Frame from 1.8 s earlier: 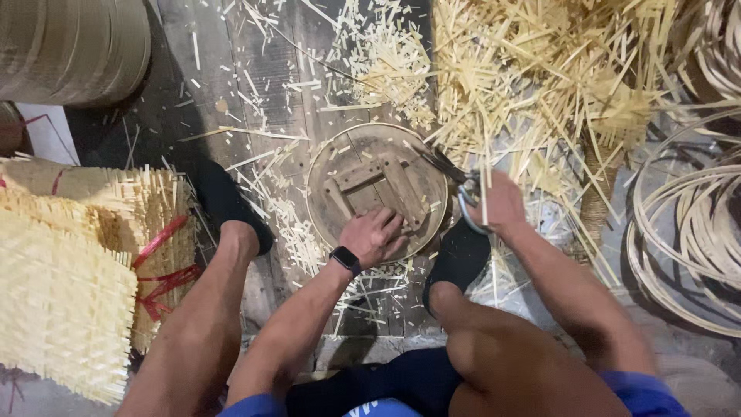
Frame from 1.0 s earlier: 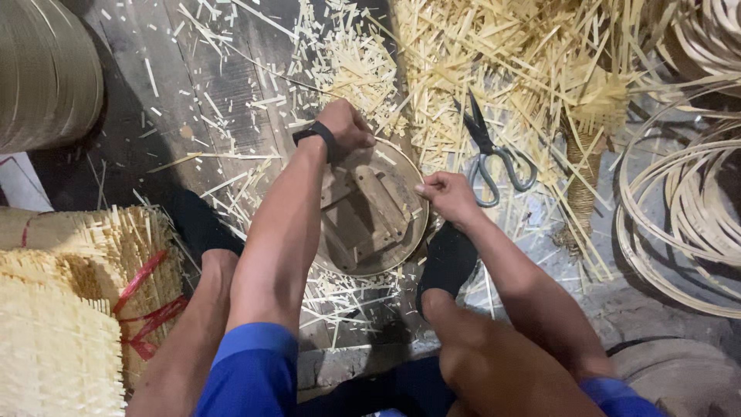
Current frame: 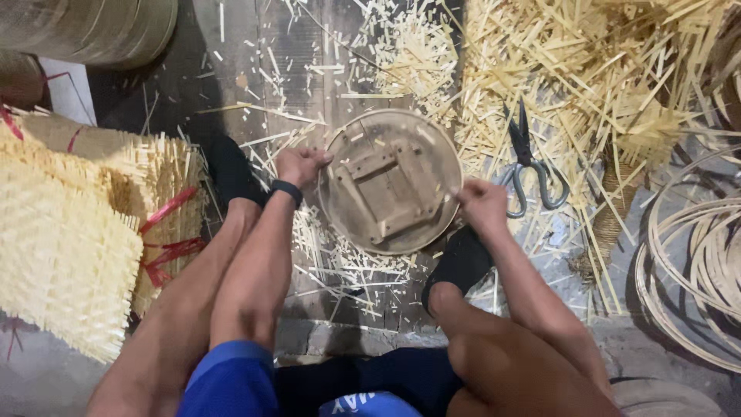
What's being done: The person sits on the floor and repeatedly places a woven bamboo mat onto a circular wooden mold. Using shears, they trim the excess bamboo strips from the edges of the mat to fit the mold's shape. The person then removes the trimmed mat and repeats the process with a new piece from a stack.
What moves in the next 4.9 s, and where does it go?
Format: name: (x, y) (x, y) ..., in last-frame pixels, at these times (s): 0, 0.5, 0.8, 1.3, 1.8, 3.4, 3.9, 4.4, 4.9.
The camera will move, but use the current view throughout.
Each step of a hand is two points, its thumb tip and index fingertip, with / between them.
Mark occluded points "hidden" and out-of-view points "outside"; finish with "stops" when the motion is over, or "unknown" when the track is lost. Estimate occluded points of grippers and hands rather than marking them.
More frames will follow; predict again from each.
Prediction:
round wooden mold: (389, 183) (394, 161) (396, 162) (398, 136) (467, 203) (376, 134) stops
round woven bamboo tray: (390, 182) (395, 158) (396, 158) (377, 119) (316, 107) (382, 46) outside stops
left hand: (329, 155)/(325, 158) (382, 232)/(377, 233) (381, 229)/(377, 234) (351, 209)/(331, 197) (222, 128)/(239, 137) (329, 159)/(336, 141) unknown
right hand: (457, 188)/(460, 183) (457, 189)/(462, 193) (461, 187)/(470, 184) (380, 181)/(397, 139) (524, 216)/(487, 186) (460, 209)/(461, 207) stops

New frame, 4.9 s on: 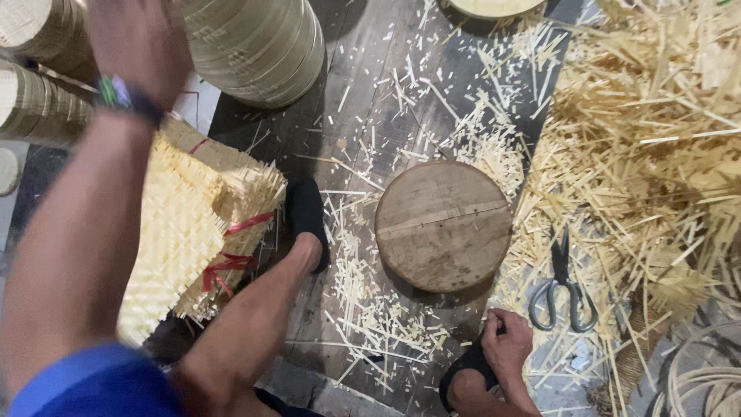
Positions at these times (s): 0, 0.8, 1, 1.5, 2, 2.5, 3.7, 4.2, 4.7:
square woven bamboo mat: (166, 232) (108, 243) (278, 244) (451, 254) (445, 244) (482, 240) (433, 229) (458, 244) (458, 244)
thin bamboo hoop: hidden hidden hidden hidden hidden hidden hidden outside (543, 244)
right hand: (491, 315)/(492, 313) (490, 313)/(491, 311) (503, 305)/(502, 304) (508, 288)/(508, 281) (496, 284)/(516, 275) (436, 277)/(445, 246) outside outside (623, 390)/(640, 361)

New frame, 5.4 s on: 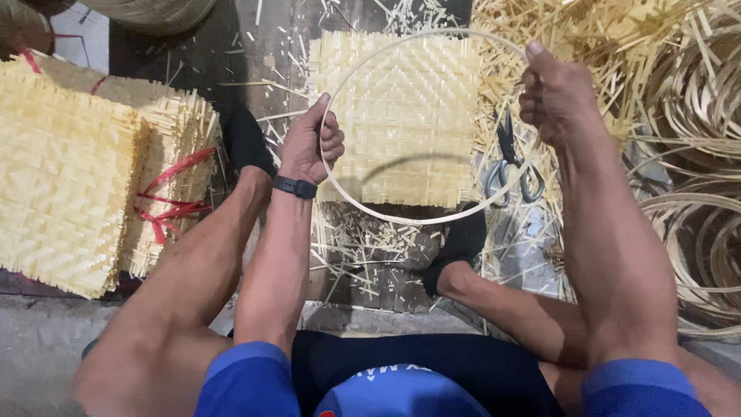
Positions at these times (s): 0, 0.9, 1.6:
thin bamboo hoop: (428, 125) (419, 166) (439, 220)
left hand: (321, 96)/(325, 122) (372, 114)/(395, 120) (359, 98)/(374, 160)
right hand: (531, 45)/(527, 81) (430, 127)/(457, 98) (385, 158)/(412, 145)

